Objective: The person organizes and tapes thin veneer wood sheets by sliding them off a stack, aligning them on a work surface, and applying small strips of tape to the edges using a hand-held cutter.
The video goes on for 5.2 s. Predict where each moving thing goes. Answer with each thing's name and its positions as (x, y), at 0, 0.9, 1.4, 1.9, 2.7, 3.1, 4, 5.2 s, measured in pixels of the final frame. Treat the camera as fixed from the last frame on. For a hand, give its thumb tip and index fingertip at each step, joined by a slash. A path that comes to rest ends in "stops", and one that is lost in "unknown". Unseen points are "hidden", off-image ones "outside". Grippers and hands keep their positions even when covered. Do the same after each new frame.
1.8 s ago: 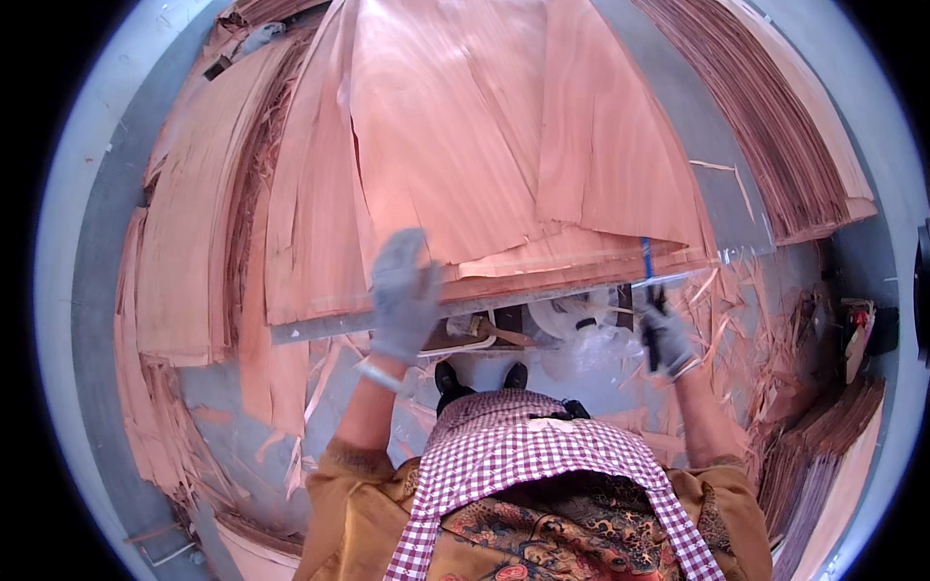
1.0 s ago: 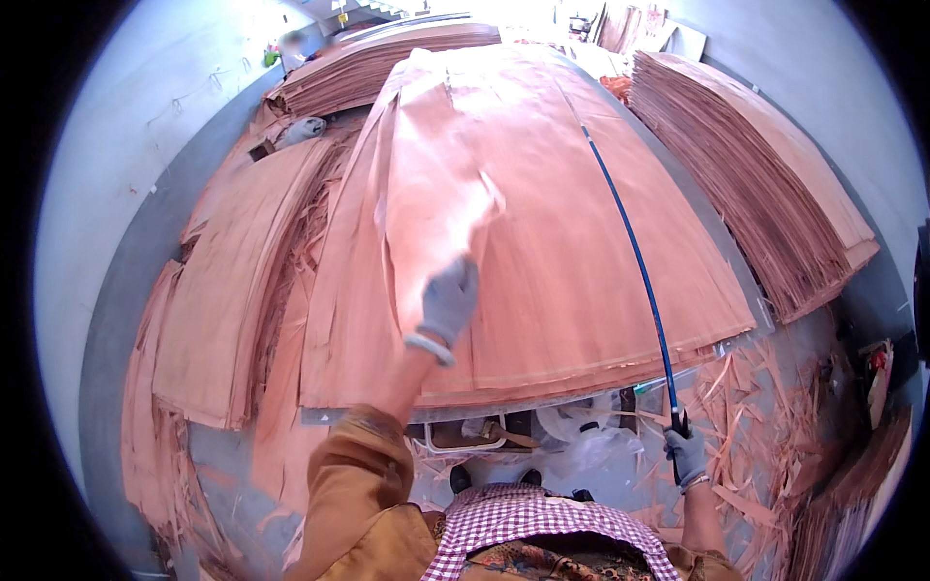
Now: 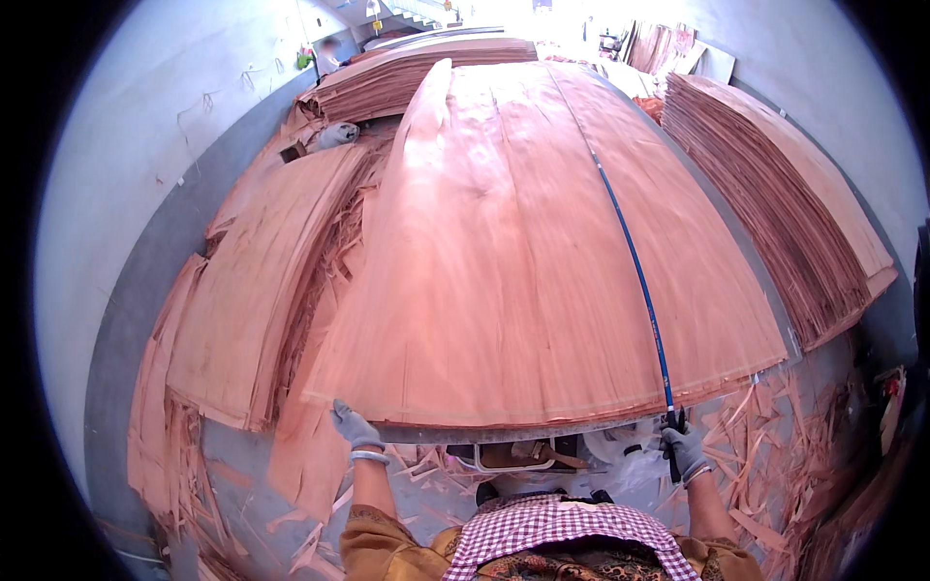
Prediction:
large thin veneer sheet: (516, 225) (570, 291) (564, 275) (564, 286) (569, 230) (554, 219) (531, 220) (550, 257)
long blue rod with black handle: (632, 250) (653, 281) (652, 283) (658, 296) (641, 240) (637, 243) (634, 226) (651, 246)
small dark hand cutter: (682, 421) (694, 390) (692, 392) (692, 386) (695, 395) (684, 432) (684, 388) (691, 363)
left hand: (333, 401)/(338, 398) (331, 326)/(326, 315) (415, 224)/(406, 200) (331, 366)/(328, 357) (480, 419)/(482, 383) (402, 448)/(389, 437) (388, 402)/(378, 399) (400, 407)/(388, 400)
right hand: (665, 432)/(664, 426) (679, 399)/(679, 388) (682, 403)/(678, 388) (681, 390)/(681, 376) (683, 403)/(684, 397) (671, 436)/(675, 437) (671, 396)/(676, 395) (678, 373)/(682, 370)

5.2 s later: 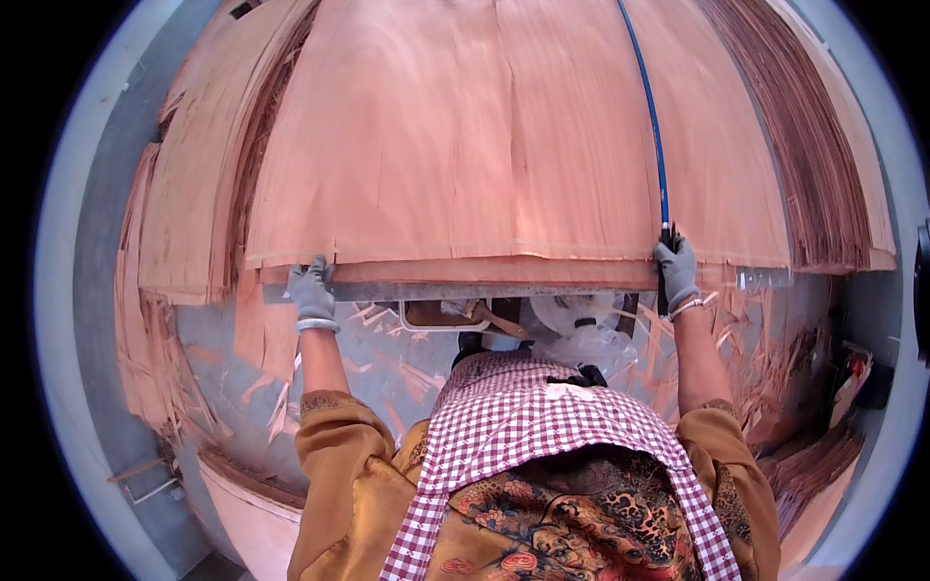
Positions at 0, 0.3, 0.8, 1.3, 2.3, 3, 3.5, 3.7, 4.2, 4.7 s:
large thin veneer sheet: (509, 73) (511, 86) (543, 102) (533, 49) (516, 102) stops
long blue rod with black handle: (647, 87) (644, 105) (638, 88) (641, 72) (673, 109) stops
small dark hand cutter: (674, 237) (671, 239) (659, 243) (662, 266) (759, 315) (783, 277) (619, 165) (566, 188) (478, 165) (505, 163)
white paper tape strip: (753, 279) (753, 279) (753, 279) (753, 279) (753, 279) (738, 308) (604, 163) (553, 188) (460, 181) (490, 186)
left hand: (319, 256)/(307, 248) (303, 266)/(289, 264) (490, 267)/(491, 234) (496, 277)/(504, 251) (504, 282)/(519, 255) (507, 290)/(515, 260) (416, 277)/(404, 248) (401, 277)/(388, 250) (446, 243)/(432, 213) (489, 217)/(466, 179)
right hand: (656, 244)/(661, 242) (652, 245)/(656, 241) (648, 249)/(650, 243) (647, 271)/(653, 268) (745, 309)/(736, 308) (770, 280)/(765, 277) (610, 173)/(603, 165) (562, 197)/(559, 197) (477, 181)/(473, 177) (507, 183)/(508, 183)

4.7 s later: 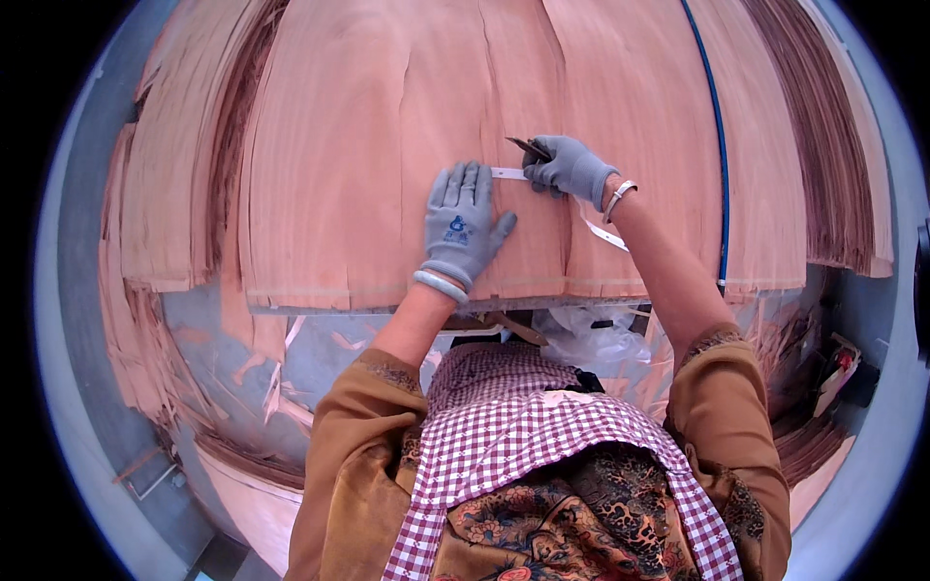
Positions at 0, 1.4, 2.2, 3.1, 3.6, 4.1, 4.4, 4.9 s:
small dark hand cutter: (530, 150) (527, 199) (418, 107) (358, 196) (315, 236) (272, 212) (273, 218) (289, 256)
white paper tape strip: (510, 174) (500, 223) (474, 170) (384, 249) (359, 278) (317, 242) (309, 244) (321, 285)
left hand: (509, 213)/(483, 168) (502, 202)/(497, 176) (425, 162)/(403, 129) (315, 253)/(281, 234) (296, 282)/(264, 272) (284, 285)/(259, 266) (283, 263)/(262, 241) (288, 265)/(269, 238)
right hand: (531, 174)/(533, 173) (519, 222)/(516, 224) (423, 125)/(422, 124) (354, 220)/(358, 219) (318, 254)/(317, 250) (279, 232)/(281, 227) (277, 236)/(285, 227) (288, 264)/(295, 263)

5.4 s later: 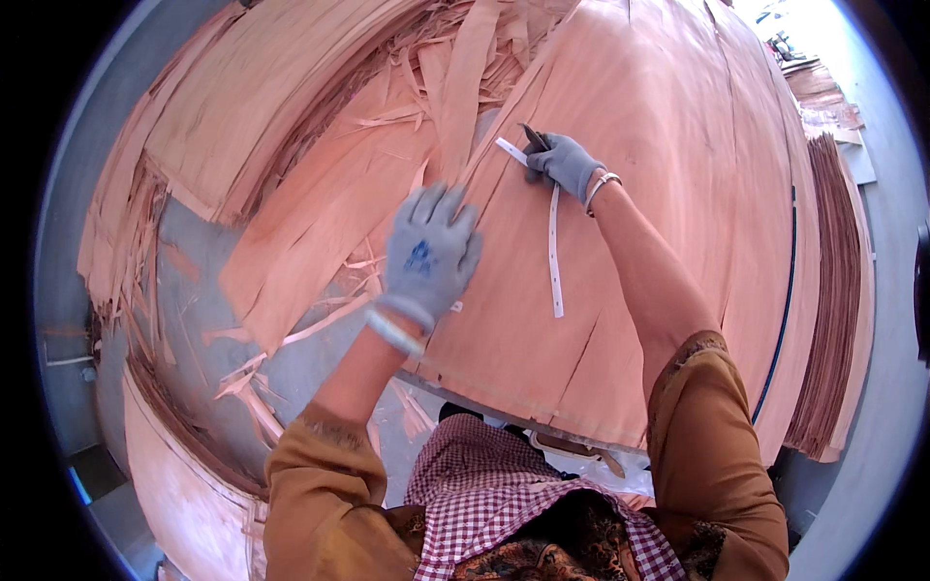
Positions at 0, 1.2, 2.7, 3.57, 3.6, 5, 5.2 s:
small dark hand cutter: (535, 139) (711, 451) (665, 465) (644, 391) (645, 390) (717, 405) (694, 409)
white paper tape strip: (554, 218) (650, 450) (645, 455) (634, 404) (636, 405) (706, 398) (675, 409)
left hand: (476, 239)/(472, 208) (502, 175)/(503, 146) (593, 413)/(606, 383) (624, 434)/(636, 406) (624, 434)/(637, 406) (650, 392)/(658, 368) (654, 411)/(661, 393)
right hand: (530, 160)/(525, 159) (683, 468)/(681, 455) (655, 473)/(649, 462) (644, 407)/(643, 405) (644, 407)/(643, 405) (708, 417)/(698, 408) (687, 417)/(681, 410)

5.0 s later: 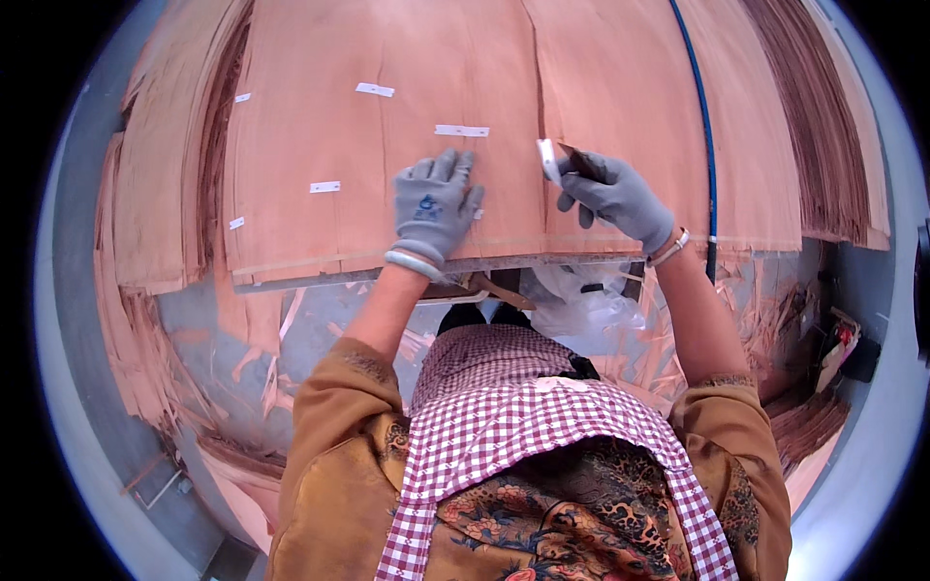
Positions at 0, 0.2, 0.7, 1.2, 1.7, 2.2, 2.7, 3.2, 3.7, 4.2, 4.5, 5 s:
small dark hand cutter: (580, 163) (568, 186) (574, 177) (580, 180) (589, 180) (572, 154) (564, 159) (570, 163) (571, 176) (595, 176) (593, 42) (473, 36)
white paper tape strip: (549, 160) (535, 197) (544, 197) (545, 200) (552, 202) (532, 176) (548, 184) (554, 187) (550, 185) stops
left hand: (476, 190)/(468, 160) (486, 208)/(481, 183) (535, 252)/(532, 209) (542, 253)/(544, 244) (541, 247)/(540, 216) (540, 245)/(532, 219) (551, 227)/(529, 174) (548, 226)/(535, 180) (548, 231)/(553, 187) (553, 236)/(562, 195) (495, 103)/(484, 66) (477, 95)/(448, 53)
right hand: (568, 184)/(554, 180) (557, 200)/(550, 195) (566, 199)/(561, 197) (571, 207)/(572, 209) (574, 208)/(573, 197) (559, 178)/(555, 165) (561, 185)/(561, 180) (565, 190)/(574, 190) (568, 198)/(576, 196) (577, 189)/(576, 185) (575, 50)/(572, 48) (468, 49)/(471, 47)

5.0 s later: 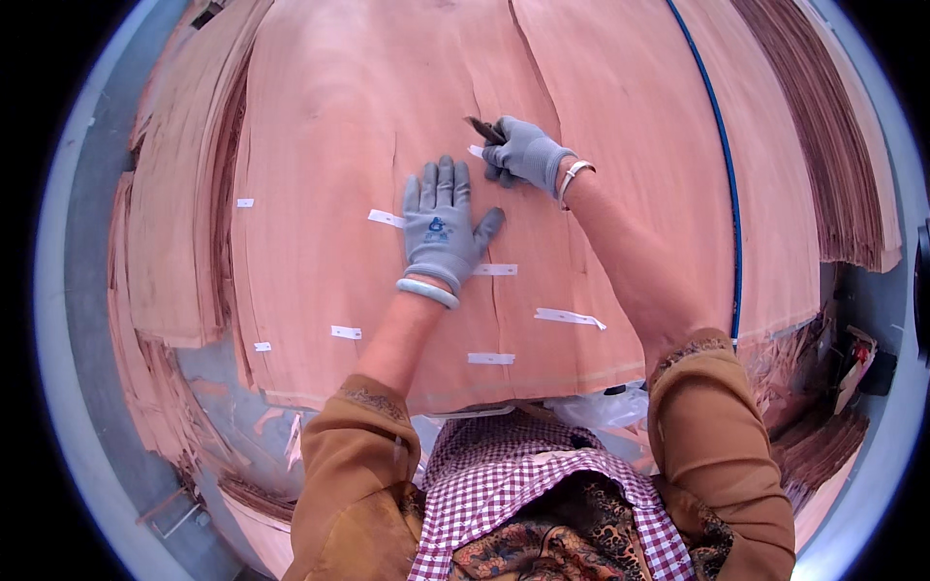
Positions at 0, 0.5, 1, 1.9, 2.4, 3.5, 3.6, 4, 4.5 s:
small dark hand cutter: (487, 132) (680, 233) (674, 440) (749, 343) (768, 357) (461, 520) (392, 520) (256, 505) (166, 334)
white paper tape strip: hidden hidden hidden (716, 340) (752, 354) (433, 526) (372, 524) (249, 513) (159, 338)
left hand: (496, 210)/(460, 159) (499, 196)/(501, 155) (576, 436)/(596, 429) (576, 451)/(588, 437) (602, 451)/(609, 433) (424, 525)/(418, 519) (362, 526)/(356, 521) (249, 512)/(251, 513) (178, 399)/(179, 390)
right hand: (483, 150)/(485, 144) (662, 244)/(645, 225) (662, 442)/(647, 445) (742, 344)/(739, 332) (755, 363)/(753, 362) (452, 529)/(440, 518) (390, 529)/(382, 517) (260, 511)/(255, 503) (162, 352)/(164, 342)

